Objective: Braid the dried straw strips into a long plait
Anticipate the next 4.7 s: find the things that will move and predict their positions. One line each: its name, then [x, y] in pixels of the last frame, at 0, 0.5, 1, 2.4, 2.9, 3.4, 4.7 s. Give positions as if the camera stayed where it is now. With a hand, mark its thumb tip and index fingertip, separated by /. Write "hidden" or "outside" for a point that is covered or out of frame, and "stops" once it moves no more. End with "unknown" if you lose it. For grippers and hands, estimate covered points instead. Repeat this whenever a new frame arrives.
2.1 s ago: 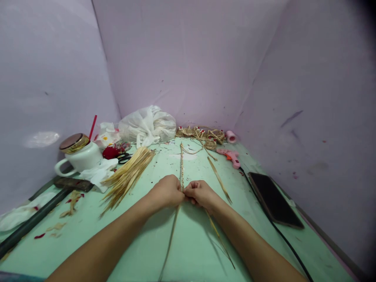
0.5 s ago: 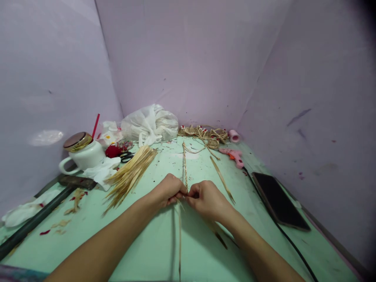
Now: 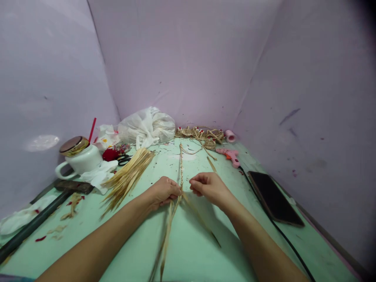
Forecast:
left hand: [182, 194]/[177, 194] [179, 198]/[176, 198] [177, 197]/[175, 200] [183, 199]/[180, 201] [183, 198]/[180, 201] stops
right hand: [189, 188]/[189, 191] [182, 195]/[185, 198] [182, 195]/[185, 195] [186, 197]/[186, 199] [186, 209]/[185, 213] [184, 195]/[187, 198] [186, 202]/[185, 199]

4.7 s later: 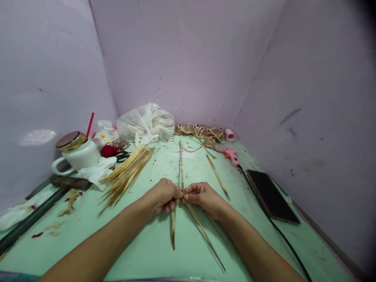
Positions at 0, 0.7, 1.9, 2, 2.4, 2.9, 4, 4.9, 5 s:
right hand: [185, 200]/[184, 197] [186, 210]/[183, 217] [184, 198]/[187, 198] [185, 200]/[187, 197] [186, 201]/[186, 198] [187, 207]/[188, 212] [185, 201]/[188, 202] [185, 203]/[185, 199] [186, 205]/[185, 202]

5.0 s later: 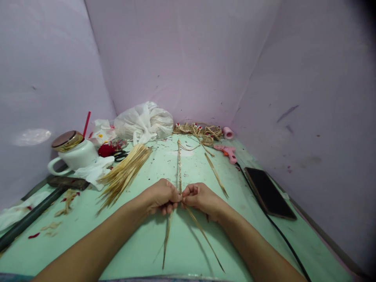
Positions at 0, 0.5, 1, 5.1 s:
braided straw plait: [180, 183] [182, 185] [182, 184] [187, 148]
left hand: [183, 201]/[179, 206] [181, 204]/[180, 206] [182, 201]/[179, 204] [160, 166]/[161, 171]
right hand: [184, 203]/[183, 200] [186, 212]/[187, 215] [193, 180]/[196, 187] [178, 120]/[171, 129]

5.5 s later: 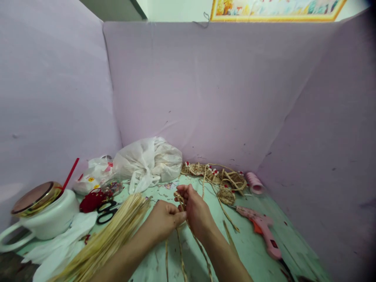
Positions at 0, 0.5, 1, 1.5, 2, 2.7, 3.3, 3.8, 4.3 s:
braided straw plait: [199, 244] [179, 238] [174, 240] [176, 244] [165, 246] [174, 246] [162, 248] [159, 249] [152, 246]
left hand: [189, 214]/[174, 225] [177, 207]/[172, 211] [174, 199]/[168, 208] [176, 202]/[175, 211] [180, 204]/[172, 216] [177, 208]/[168, 214] [171, 209]/[170, 216] [170, 206]/[170, 212] [171, 211]/[173, 214]
right hand: [189, 184]/[180, 189] [176, 203]/[178, 202] [175, 210]/[177, 210] [186, 207]/[187, 209] [176, 208]/[174, 206] [178, 206]/[174, 203] [178, 211]/[176, 211] [172, 205]/[173, 206] [176, 210]/[176, 210]

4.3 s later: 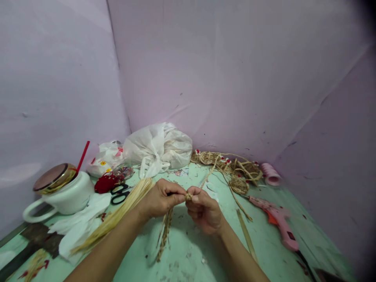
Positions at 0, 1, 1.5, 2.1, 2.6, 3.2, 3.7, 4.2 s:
braided straw plait: [166, 229] [180, 223] [179, 233] [186, 237] [192, 252] [182, 195] [191, 197] [191, 197]
left hand: [185, 196]/[186, 200] [183, 187]/[185, 191] [180, 193]/[181, 191] [179, 197]/[180, 199] [181, 189]/[180, 189] [169, 173]/[168, 175] [188, 192]/[190, 194] [185, 197]/[183, 202]
right hand: [190, 196]/[189, 196] [188, 187]/[187, 185] [187, 194]/[183, 192] [184, 197]/[181, 196] [201, 191]/[200, 193] [195, 200]/[191, 209] [192, 182]/[189, 191] [191, 185]/[190, 186]

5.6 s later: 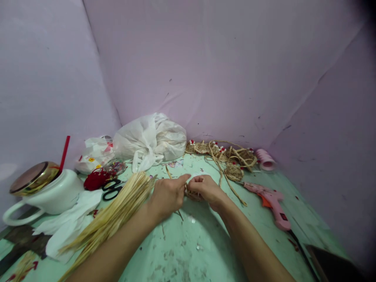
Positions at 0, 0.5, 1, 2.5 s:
left hand: [183, 187]/[188, 179] [192, 174]/[192, 179] [190, 167]/[188, 169] [187, 176]/[188, 178]
right hand: [189, 189]/[193, 191] [195, 170]/[195, 173] [193, 163]/[193, 168] [197, 168]/[190, 167]

